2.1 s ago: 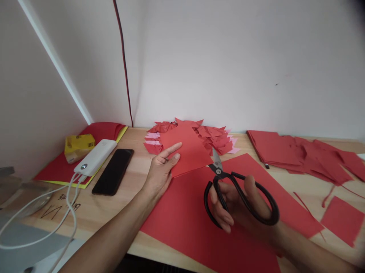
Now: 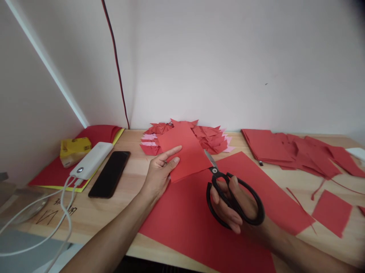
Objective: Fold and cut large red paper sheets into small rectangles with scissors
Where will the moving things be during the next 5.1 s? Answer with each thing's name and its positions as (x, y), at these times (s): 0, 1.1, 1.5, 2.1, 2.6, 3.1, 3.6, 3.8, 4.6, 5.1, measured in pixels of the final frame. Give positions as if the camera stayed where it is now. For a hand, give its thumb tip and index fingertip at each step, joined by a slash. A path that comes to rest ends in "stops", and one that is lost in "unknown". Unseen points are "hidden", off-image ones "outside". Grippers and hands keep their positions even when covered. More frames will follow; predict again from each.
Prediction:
black-handled scissors: (226, 187) (230, 183) (231, 184) (232, 182) (234, 182) (232, 184) (233, 182) (234, 181) (235, 182) (237, 179)
small folded red paper: (185, 153) (192, 159) (193, 159) (194, 161) (193, 160) (191, 161) (193, 162) (195, 163) (195, 165) (201, 167)
left hand: (181, 159)/(180, 147) (184, 163)/(186, 154) (186, 163)/(187, 155) (187, 164)/(188, 157) (187, 166)/(188, 157) (182, 160)/(181, 147) (184, 164)/(182, 149) (185, 165)/(184, 150) (187, 166)/(186, 151) (191, 170)/(190, 155)
right hand: (229, 174)/(214, 203) (237, 171)/(215, 199) (234, 170)/(219, 200) (238, 168)/(217, 198) (234, 168)/(221, 198) (235, 169)/(219, 201) (238, 168)/(217, 199) (238, 168)/(218, 199) (240, 169)/(216, 198) (237, 167)/(219, 196)

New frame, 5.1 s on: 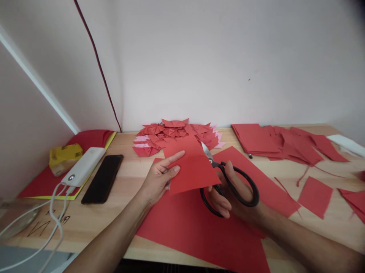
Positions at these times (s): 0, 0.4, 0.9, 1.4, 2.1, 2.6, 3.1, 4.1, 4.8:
black-handled scissors: (224, 173) (224, 175) (225, 174) (227, 173) (225, 173) (227, 172) (227, 172) (228, 172) (227, 163)
small folded red paper: (191, 165) (191, 165) (194, 168) (197, 171) (197, 171) (199, 174) (196, 175) (199, 177) (197, 174)
left hand: (181, 168)/(181, 154) (181, 168)/(181, 154) (182, 170)/(182, 156) (185, 173)/(187, 158) (186, 174)/(187, 160) (188, 176)/(189, 161) (188, 177)/(189, 162) (190, 177)/(192, 164) (187, 174)/(189, 161)
right hand: (224, 162)/(208, 192) (225, 164)/(211, 192) (228, 164)/(219, 208) (230, 162)/(228, 207) (230, 163)/(224, 207) (228, 160)/(234, 203) (232, 159)/(219, 199) (228, 160)/(232, 194) unknown

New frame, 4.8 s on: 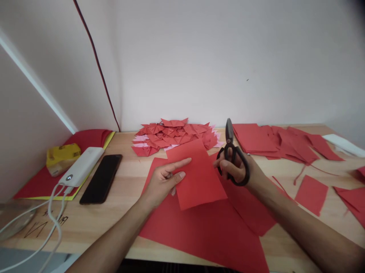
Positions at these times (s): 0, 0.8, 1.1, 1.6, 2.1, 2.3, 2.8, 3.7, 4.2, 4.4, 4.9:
black-handled scissors: (227, 163) (226, 156) (283, 118) (267, 125) (268, 146) (253, 166) (259, 165) (217, 169) (214, 177) stops
small folded red paper: (197, 174) (201, 173) (245, 132) (250, 131) (249, 134) stops
rectangular red paper sheet: (249, 202) (249, 202) (249, 202) (249, 202) (249, 202) (249, 202) (244, 186) (161, 154) (172, 165) (176, 171) (180, 158)
left hand: (187, 174)/(189, 161) (188, 176)/(189, 159) (184, 172)/(188, 160) (185, 173)/(190, 165) (185, 174)/(190, 167) (187, 176)/(193, 169) (190, 176)/(193, 165) (157, 151)/(159, 146) (162, 155)/(168, 150) (166, 159)/(171, 153) (177, 168)/(186, 160)

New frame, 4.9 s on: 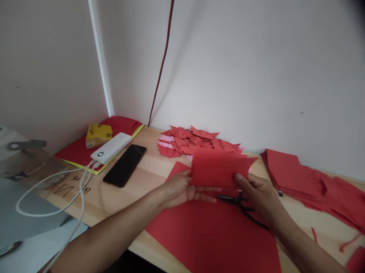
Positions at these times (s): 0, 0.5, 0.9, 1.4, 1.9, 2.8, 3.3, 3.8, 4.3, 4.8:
left hand: (206, 179)/(215, 174) (207, 176)/(199, 150) (200, 169)/(191, 177) (202, 176)/(194, 182) (200, 172)/(192, 175) (197, 171)/(207, 163) (199, 174)/(212, 166) (199, 174)/(213, 169) (194, 166)/(202, 162) (196, 163)/(190, 155)
right hand: (234, 174)/(233, 186) (234, 172)/(237, 185) (233, 176)/(237, 189) (236, 171)/(232, 177) (235, 172)/(231, 176) (237, 171)/(233, 171) (239, 169)/(248, 180) (242, 168)/(249, 177) (244, 170)/(245, 176) (247, 173)/(246, 176)

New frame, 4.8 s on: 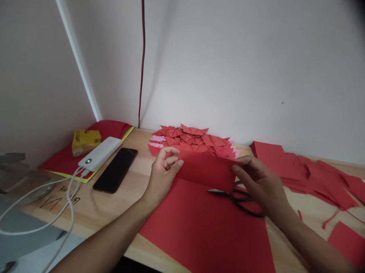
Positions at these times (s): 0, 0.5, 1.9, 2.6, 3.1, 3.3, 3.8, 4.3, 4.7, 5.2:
rectangular red paper sheet: (206, 170) (206, 176) (202, 167) (208, 178) (209, 178) (208, 178) (213, 187) (208, 186) (206, 179) (202, 173)
left hand: (184, 161)/(179, 154) (185, 164)/(186, 165) (194, 170)/(191, 183) (193, 172)/(191, 156) (199, 178)/(203, 167) (197, 175)/(200, 166) (203, 185)/(210, 181) (200, 181)/(206, 177) (196, 176)/(201, 173) (195, 175)/(198, 169)
right hand: (234, 166)/(234, 169) (227, 170)/(228, 174) (208, 191)/(205, 172) (211, 174)/(208, 176) (212, 174)/(209, 177) (216, 168)/(221, 183) (224, 163)/(226, 175) (222, 165)/(230, 180) (215, 172)/(222, 184) (210, 176)/(211, 183)

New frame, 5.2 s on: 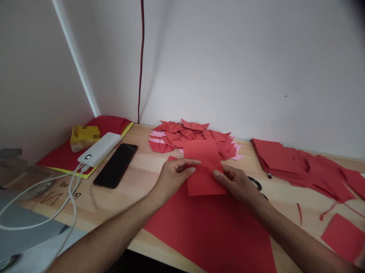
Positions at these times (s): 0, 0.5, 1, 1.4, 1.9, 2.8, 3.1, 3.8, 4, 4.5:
black-handled scissors: (256, 185) (256, 185) (256, 185) (234, 190) (237, 191) (244, 199) (246, 196) (244, 195) stops
rectangular red paper sheet: (204, 168) (201, 161) (196, 157) (194, 155) (188, 151) (188, 149) (189, 150) (189, 150) stops
left hand: (197, 170)/(200, 163) (193, 165)/(196, 157) (189, 161)/(189, 153) (185, 158)/(185, 150) (181, 156)/(182, 148) (181, 154)/(180, 146) (182, 154)/(181, 146) (182, 154)/(181, 146) (183, 154)/(181, 146) (185, 156)/(184, 148)
right hand: (212, 171)/(212, 177) (216, 165)/(223, 183) (218, 166)/(219, 181) (233, 184)/(230, 181) (247, 196)/(246, 194) (254, 187)/(226, 215) (254, 183)/(230, 215) (251, 183)/(227, 212) stops

